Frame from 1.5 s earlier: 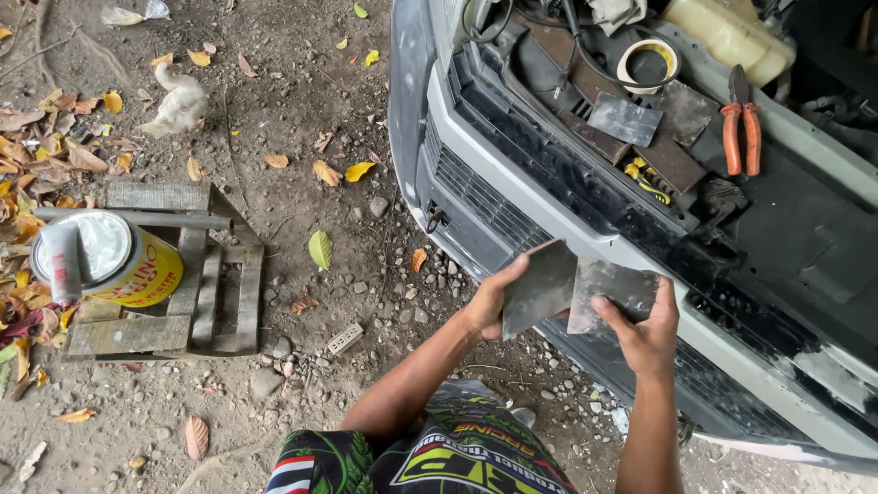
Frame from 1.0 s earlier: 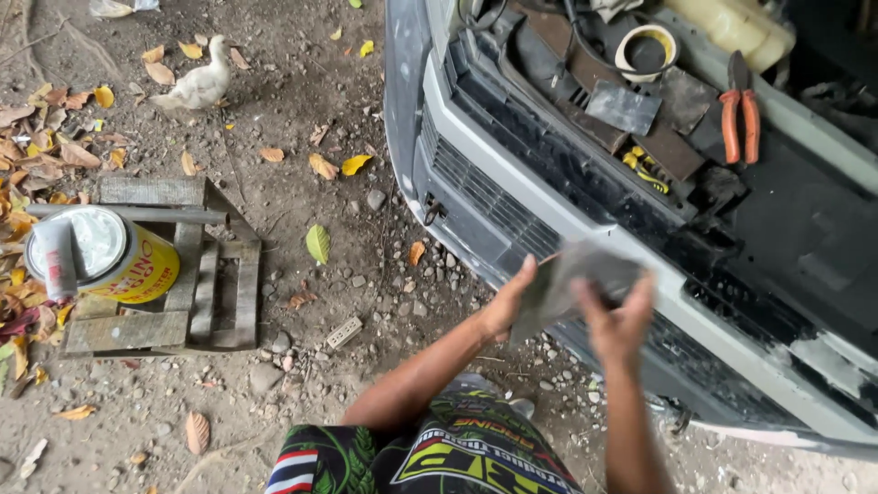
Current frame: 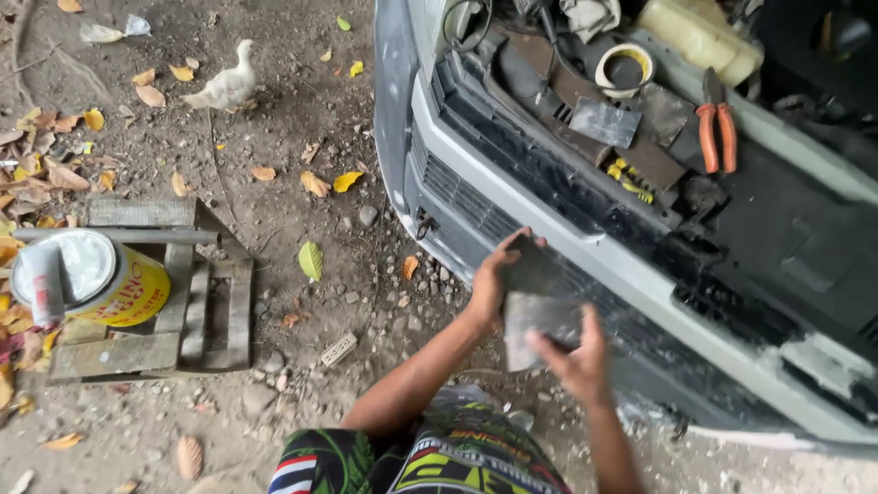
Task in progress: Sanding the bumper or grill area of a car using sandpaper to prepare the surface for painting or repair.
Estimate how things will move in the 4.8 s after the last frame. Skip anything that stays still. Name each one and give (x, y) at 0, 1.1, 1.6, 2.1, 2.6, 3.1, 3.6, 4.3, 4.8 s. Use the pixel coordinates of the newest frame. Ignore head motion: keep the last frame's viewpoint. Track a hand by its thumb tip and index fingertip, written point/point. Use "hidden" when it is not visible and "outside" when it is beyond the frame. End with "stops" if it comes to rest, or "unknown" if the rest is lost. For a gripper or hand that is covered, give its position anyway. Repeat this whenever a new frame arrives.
dark gray metal putty spreader: (532, 269) (551, 325) (548, 308) (577, 273) (580, 283) (585, 290) (567, 265) (662, 256) (734, 299)
metal putty spreader with pale pink edge: (542, 329) (625, 300) (604, 294) (582, 305) (564, 327) (559, 330) (610, 295) (546, 298) (469, 346)
left hand: (512, 253)/(531, 228) (541, 276)/(584, 315) (548, 266)/(591, 284) (555, 266)/(589, 274) (552, 271)/(579, 273) (565, 268)/(600, 284) (526, 233)/(595, 257) (645, 298)/(690, 235) (693, 293)/(776, 301)
right hand: (534, 337)/(559, 309) (613, 306)/(639, 278) (591, 300)/(626, 272) (572, 311)/(607, 285) (558, 336)/(585, 308) (551, 338)/(573, 314) (600, 303)/(634, 275) (579, 316)/(602, 285) (490, 358)/(486, 329)

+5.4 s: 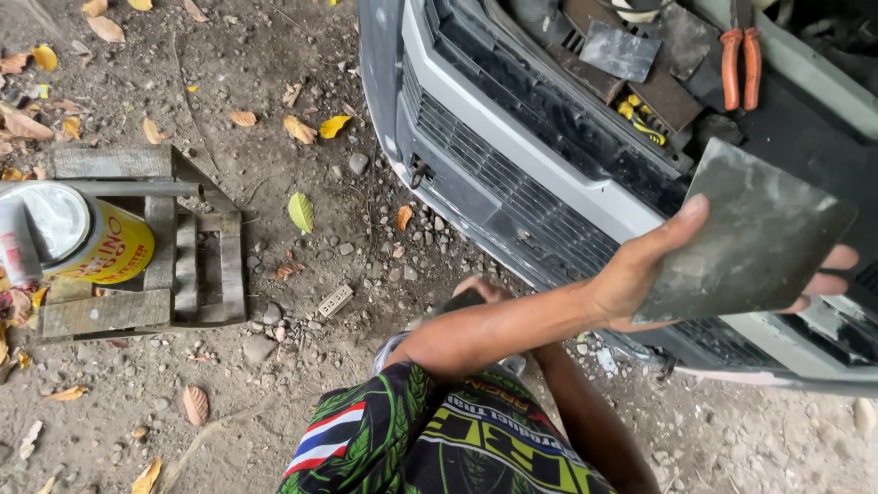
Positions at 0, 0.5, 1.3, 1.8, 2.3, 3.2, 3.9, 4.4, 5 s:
dark gray metal putty spreader: (748, 236) (564, 251) (503, 230) (546, 282) (552, 278) (612, 263) (590, 257) (584, 268) (577, 267)
metal putty spreader with pale pink edge: (460, 302) (690, 245) (597, 297) (619, 250) (605, 253) (572, 225) (539, 233) (538, 229) (536, 222)
left hand: (693, 202)/(816, 211) (563, 255)/(557, 198) (508, 214)/(511, 224) (541, 235)/(561, 257) (554, 249)/(562, 252) (537, 246)/(544, 227) (539, 198)/(589, 196) (532, 199)/(582, 192) (528, 190)/(582, 187)
right hand: (542, 277)/(534, 259) (685, 252)/(723, 234) (593, 312)/(605, 277) (598, 276)/(616, 277) (577, 279)/(590, 251) (621, 260)/(631, 241) (571, 264)/(622, 240) (569, 271)/(614, 253) (546, 282)/(590, 259)

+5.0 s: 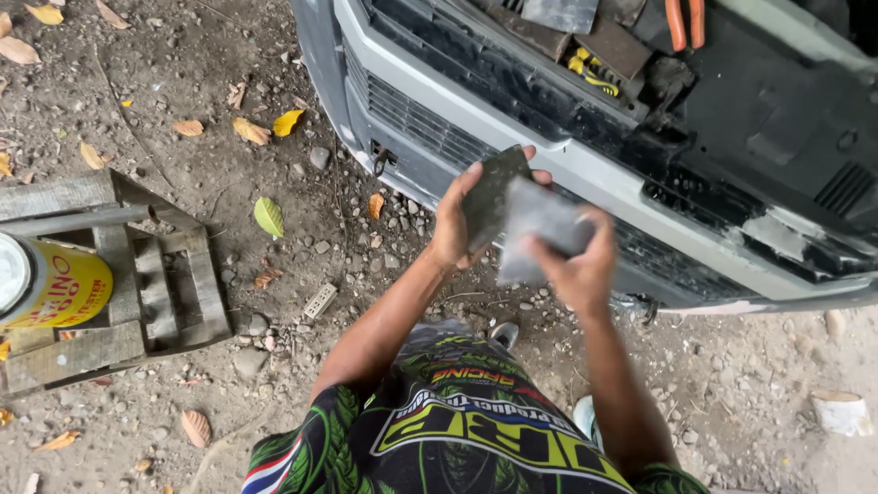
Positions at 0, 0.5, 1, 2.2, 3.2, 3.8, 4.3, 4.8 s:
dark gray metal putty spreader: (542, 233) (517, 243) (537, 228) (525, 274) (534, 274) (529, 263) (535, 247) (555, 246)
metal putty spreader with pale pink edge: (491, 195) (506, 180) (497, 182) (531, 226) (542, 223) (525, 195) (526, 199) (496, 217)
left hand: (476, 163)/(533, 150) (480, 157)/(532, 153) (455, 151)/(547, 156) (524, 184)/(569, 208) (526, 177)/(586, 201) (470, 161)/(547, 147) (487, 184)/(561, 184) (447, 160)/(538, 160)
right hand: (513, 254)/(554, 223) (499, 252)/(542, 224) (520, 243)/(556, 208) (526, 294)/(533, 263) (533, 289)/(542, 246) (516, 267)/(556, 235) (540, 237)/(592, 215) (541, 253)/(582, 217)

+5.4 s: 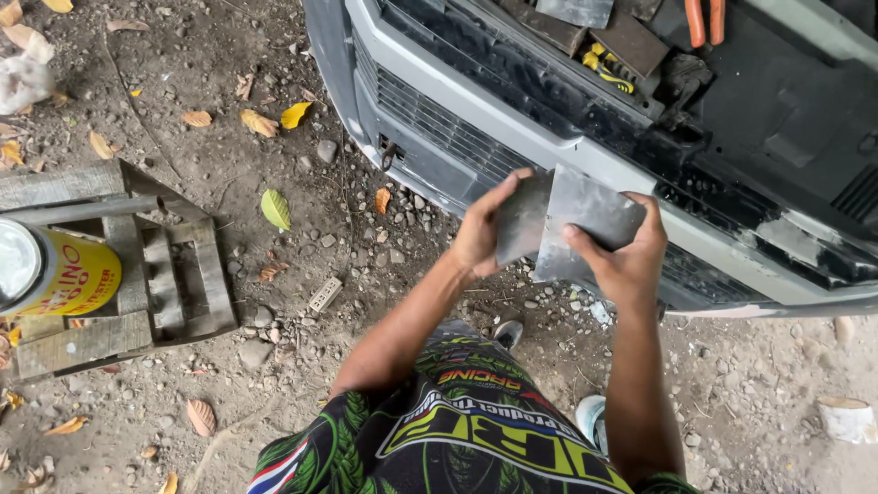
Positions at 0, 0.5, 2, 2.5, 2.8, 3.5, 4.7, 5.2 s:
dark gray metal putty spreader: (586, 224) (535, 263) (592, 187) (513, 163) (475, 173) (407, 168) (418, 209) (408, 202)
metal putty spreader with pale pink edge: (521, 217) (514, 190) hidden (579, 132) (534, 150) (462, 153) (448, 168) (427, 243)
left hand: (510, 174)/(542, 172) (486, 162)/(515, 141) (573, 239)/(566, 230) (517, 201)/(506, 192) (491, 194)/(488, 190) (388, 195)/(387, 179) (400, 201)/(408, 177) (399, 180)/(414, 167)
right hand: (570, 230)/(613, 199) (524, 271)/(557, 230) (608, 179)/(596, 162) (572, 145)/(589, 119) (534, 159)/(547, 124) (475, 160)/(482, 151) (440, 184)/(442, 150) (436, 246)/(444, 232)

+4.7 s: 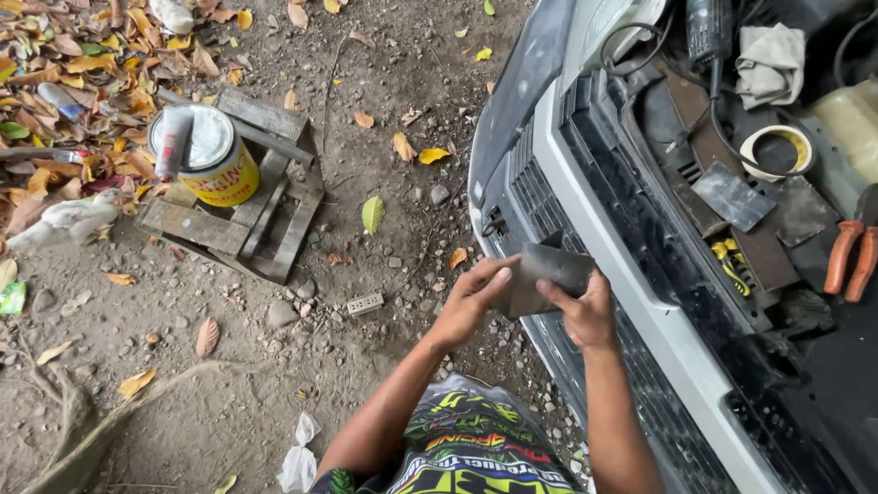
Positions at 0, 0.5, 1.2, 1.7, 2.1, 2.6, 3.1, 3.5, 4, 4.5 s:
dark gray metal putty spreader: (513, 291) (504, 281) (489, 272) (498, 260) (484, 273) (477, 267) (493, 261) (481, 266) (510, 297) (504, 335)
metal putty spreader with pale pink edge: (556, 276) (500, 323) (478, 358) (483, 332) (475, 367) (472, 356) (486, 326) (471, 345) (537, 274) (566, 272)
left hand: (505, 275)/(520, 262) (512, 259)/(525, 257) (478, 232)/(512, 230) (494, 234)/(513, 212) (484, 241)/(503, 230) (473, 233)/(491, 216) (490, 250)/(504, 234) (475, 234)/(494, 222) (504, 258)/(503, 238) (520, 309)/(523, 299)
right hand: (541, 284)/(559, 259) (507, 331)/(520, 324) (498, 358)/(468, 341) (482, 338)/(480, 304) (478, 368)/(463, 338) (471, 354)/(468, 322) (486, 335)/(475, 300) (485, 333)/(475, 306) (518, 291)/(510, 271) (564, 270)/(587, 259)

